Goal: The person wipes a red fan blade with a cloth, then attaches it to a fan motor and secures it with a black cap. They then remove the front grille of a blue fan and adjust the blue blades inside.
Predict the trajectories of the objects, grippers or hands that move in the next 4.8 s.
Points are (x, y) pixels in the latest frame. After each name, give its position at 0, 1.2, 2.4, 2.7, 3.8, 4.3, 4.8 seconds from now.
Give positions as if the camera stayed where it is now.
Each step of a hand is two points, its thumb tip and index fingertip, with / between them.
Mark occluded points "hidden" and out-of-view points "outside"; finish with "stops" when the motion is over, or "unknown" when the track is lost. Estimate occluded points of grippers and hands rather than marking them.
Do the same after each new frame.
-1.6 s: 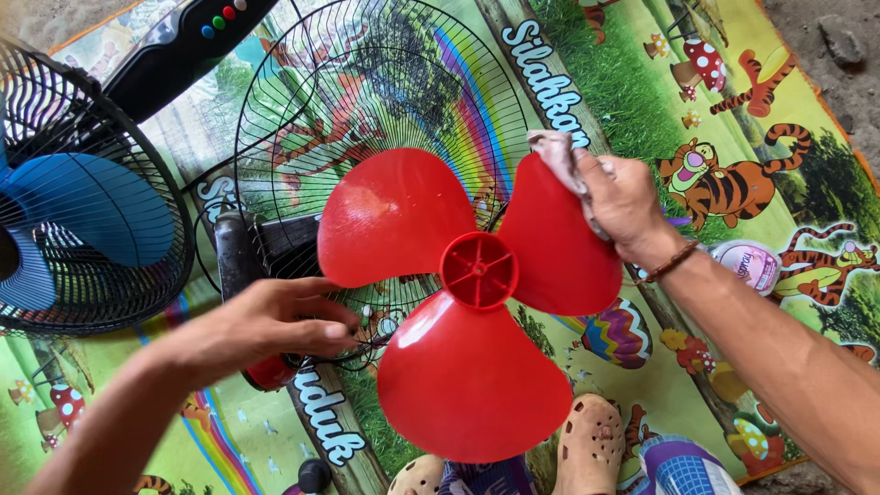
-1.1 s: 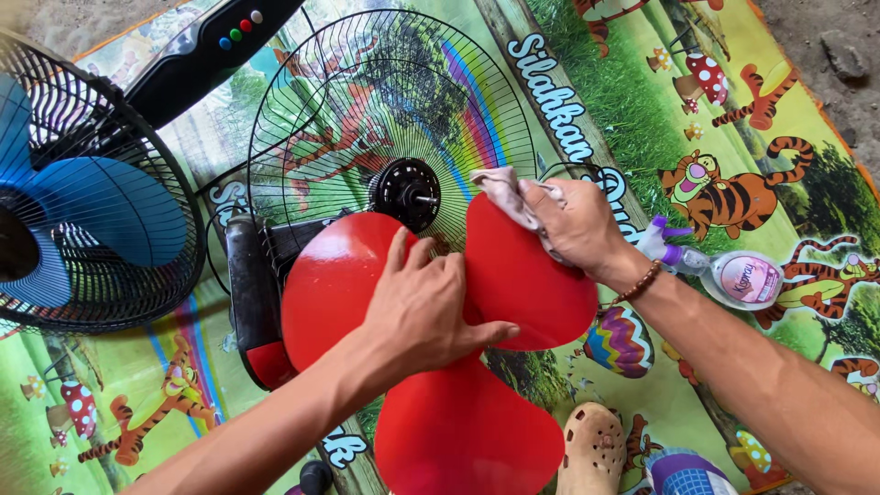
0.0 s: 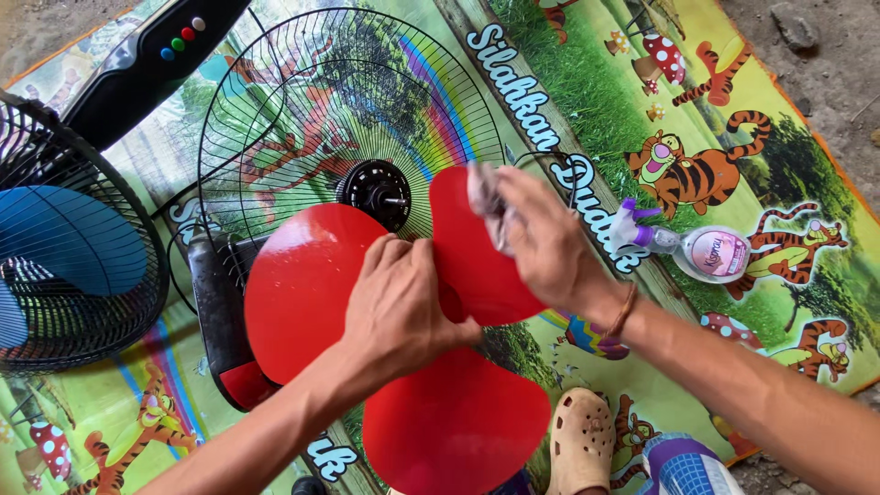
red fan blade: (419, 319) (397, 325) (402, 292) (374, 336) (389, 329) (392, 310) (493, 227)
pale pink cloth: (488, 203) (469, 249) (452, 244) (428, 201) (446, 245) (518, 236) (546, 222)
left hand: (473, 325)/(427, 264) (421, 380)/(439, 303) (428, 341)/(422, 260) (411, 381)/(402, 320) (418, 370)/(406, 317) (411, 349)/(393, 295) (452, 216)/(411, 191)
right hand: (512, 218)/(501, 180) (471, 253)/(484, 240) (463, 266)/(463, 235) (427, 217)/(425, 195) (453, 274)/(459, 258) (506, 238)/(525, 233) (535, 261)/(544, 212)

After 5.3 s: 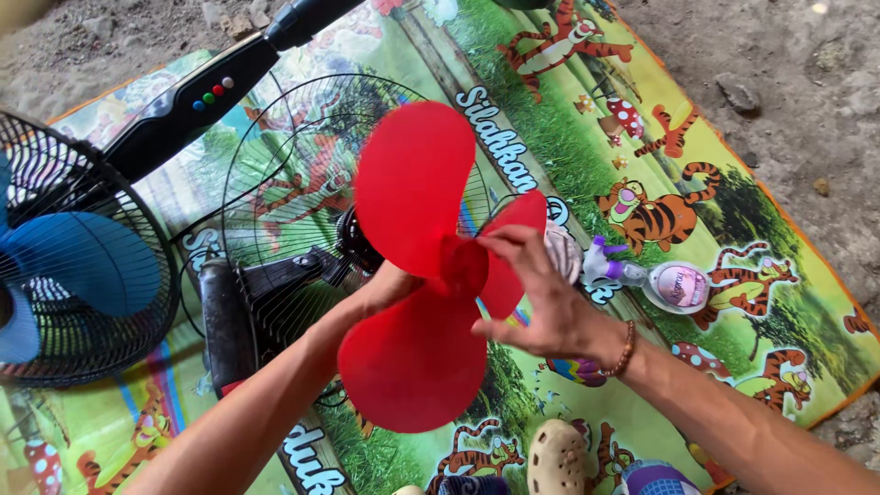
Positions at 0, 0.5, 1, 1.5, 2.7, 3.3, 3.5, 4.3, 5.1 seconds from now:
red fan blade: (447, 267) (451, 245) (410, 201) (407, 201) (411, 189) (408, 193) (423, 188) (405, 203) (422, 197)
black and red fan body with motor and rear grille: (344, 245) (344, 245) (344, 245) (344, 245) (344, 245) (344, 245) (344, 245) (306, 147) (314, 155)
left hand: (446, 238)/(472, 238) (401, 238)/(415, 262) (371, 239)/(371, 223) (357, 235)/(367, 220) (361, 225)/(371, 210) (403, 214)/(390, 215) (407, 201)/(412, 190) (392, 203)/(397, 208) (395, 213)/(412, 194)
right hand: (480, 324)/(492, 240) (455, 277)/(469, 211) (413, 232)/(433, 169) (409, 235)/(429, 172) (414, 225)/(428, 156) (419, 224)/(417, 162) (437, 226)/(426, 167) (420, 240)/(415, 172) (435, 231)/(430, 165)

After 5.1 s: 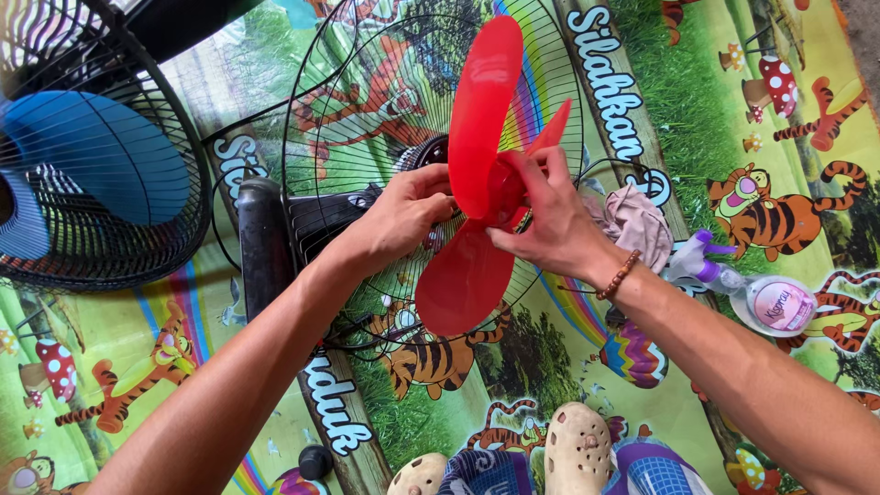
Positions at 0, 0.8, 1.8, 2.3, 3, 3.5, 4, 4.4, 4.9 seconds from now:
red fan blade: (488, 190) (479, 180) (496, 208) (500, 194) (502, 192) (503, 185) (516, 176) (537, 223) (588, 264)
black and red fan body with motor and rear grille: (406, 172) (394, 168) (411, 166) (417, 175) (416, 175) (417, 171) (415, 174) (379, 241) (443, 281)
left hand: (451, 203)/(474, 180) (449, 204)/(474, 171) (478, 244)/(490, 208) (472, 211)/(480, 200) (468, 208)/(488, 202) (468, 213)/(495, 197) (462, 201)/(466, 195) (478, 258)/(484, 252) (555, 272)/(563, 259)
right hand: (494, 233)/(506, 154) (478, 226)/(501, 142) (498, 255)/(512, 173) (503, 237)/(509, 157) (501, 238)/(512, 159) (496, 229)/(511, 151) (513, 224)/(532, 146) (540, 275)/(555, 178) (585, 313)/(591, 221)

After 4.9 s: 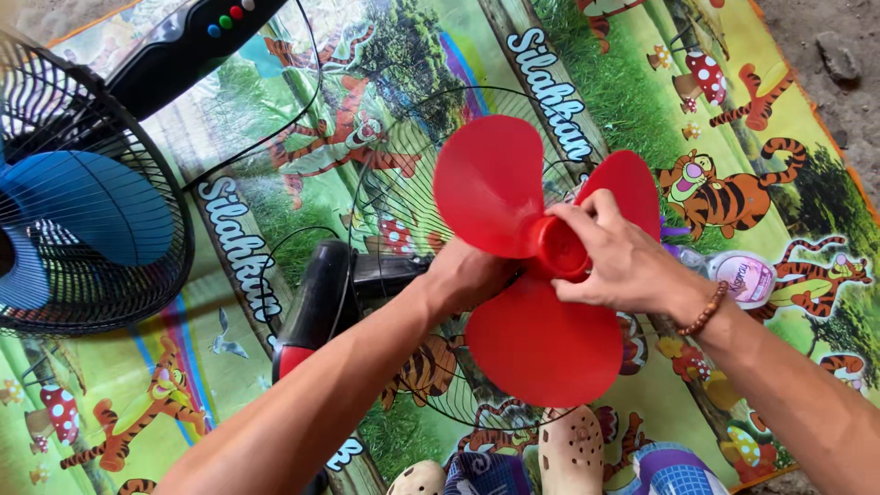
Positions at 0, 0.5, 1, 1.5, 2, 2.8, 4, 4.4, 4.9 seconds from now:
red fan blade: (553, 245) (535, 236) (523, 229) (519, 230) (524, 214) (527, 232) (496, 277) (506, 280) (535, 309)
black and red fan body with motor and rear grille: (419, 275) (436, 262) (425, 267) (423, 262) (451, 236) (421, 292) stops
left hand: (524, 257)/(531, 244) (494, 247)/(507, 227) (494, 231)/(501, 225) (486, 227)/(499, 220) (460, 242)/(421, 252) (391, 191)/(430, 160) (498, 298)/(516, 250) (492, 317)/(510, 286) (417, 361)/(408, 336)
right hand: (556, 291)/(550, 205) (548, 273)/(543, 194) (531, 267)/(529, 187) (528, 267)/(527, 186) (528, 252)/(533, 174) (547, 271)/(516, 189) (510, 317)/(531, 235) (510, 328)/(550, 274) (426, 367)/(461, 327)

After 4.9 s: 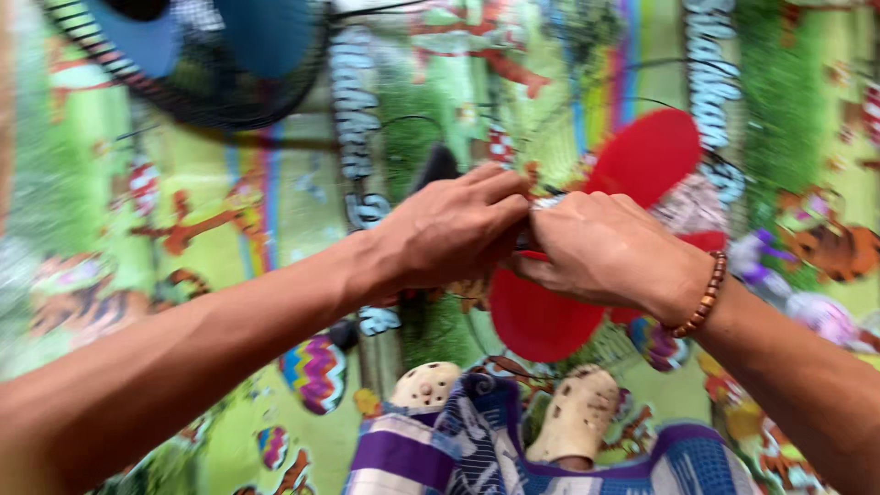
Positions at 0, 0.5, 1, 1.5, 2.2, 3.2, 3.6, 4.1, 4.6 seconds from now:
red fan blade: (598, 241) (598, 241) (598, 241) (598, 241) (598, 241) (598, 241) (550, 262) (547, 269) (581, 219)
black fan cap: (342, 334) (342, 334) (342, 334) hidden hidden hidden (594, 272) (611, 308) (636, 223)
black and red fan body with motor and rear grille: (509, 213) (509, 213) (509, 213) (509, 213) (509, 213) (481, 216) (544, 204) stops
left hand: (512, 255)/(515, 227) (279, 298)/(268, 289) (155, 367)/(145, 361) (272, 343)/(270, 339) (519, 207)/(516, 190) (488, 277)/(502, 263) (564, 287)/(591, 248) (545, 274)/(588, 242) (579, 225)/(600, 186)
right hand: (515, 265)/(559, 245) (292, 311)/(312, 276) (265, 334)/(255, 310) (311, 330)/(313, 319) (514, 203)/(523, 175) (567, 251)/(578, 242) (564, 289)/(584, 253) (598, 325)/(622, 295) (628, 241)/(649, 208)

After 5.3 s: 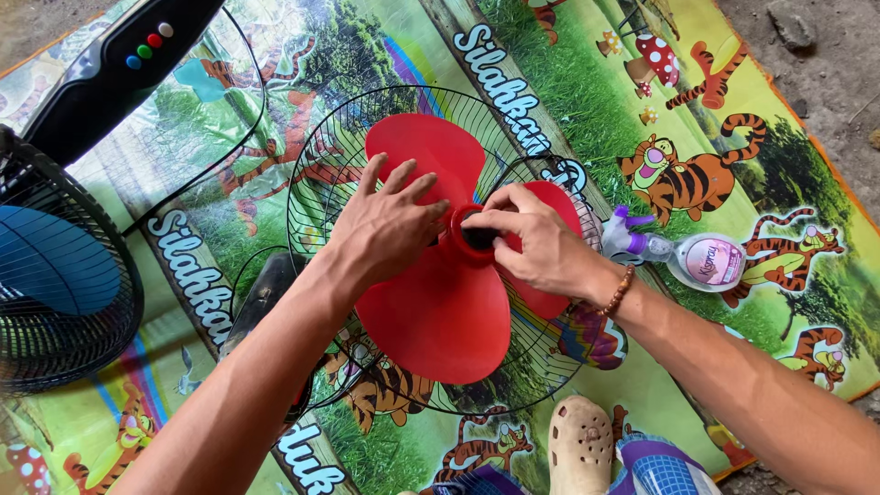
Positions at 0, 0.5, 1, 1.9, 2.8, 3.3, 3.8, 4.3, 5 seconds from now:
red fan blade: (461, 237) (463, 235) (465, 232) (462, 234) (457, 234) (463, 232) (461, 234) (462, 233) (491, 256)
black and red fan body with motor and rear grille: (378, 268) (378, 268) (378, 268) (378, 268) (378, 268) (378, 268) (378, 268) (378, 268) (392, 290)
left hand: (439, 232)/(443, 205) (442, 230)/(445, 204) (445, 226)/(446, 201) (452, 259)/(445, 201) (471, 261)/(438, 208) (474, 262)/(445, 200) (472, 259)/(446, 199) (471, 265)/(448, 205) (382, 335)/(386, 296)
right hand: (495, 245)/(470, 225) (502, 248)/(483, 239) (505, 242)/(486, 221) (466, 230)/(489, 209) (461, 225)/(495, 228) (471, 231)/(494, 217) (468, 228)/(495, 216) (507, 245)/(526, 222) (500, 215)/(527, 171)

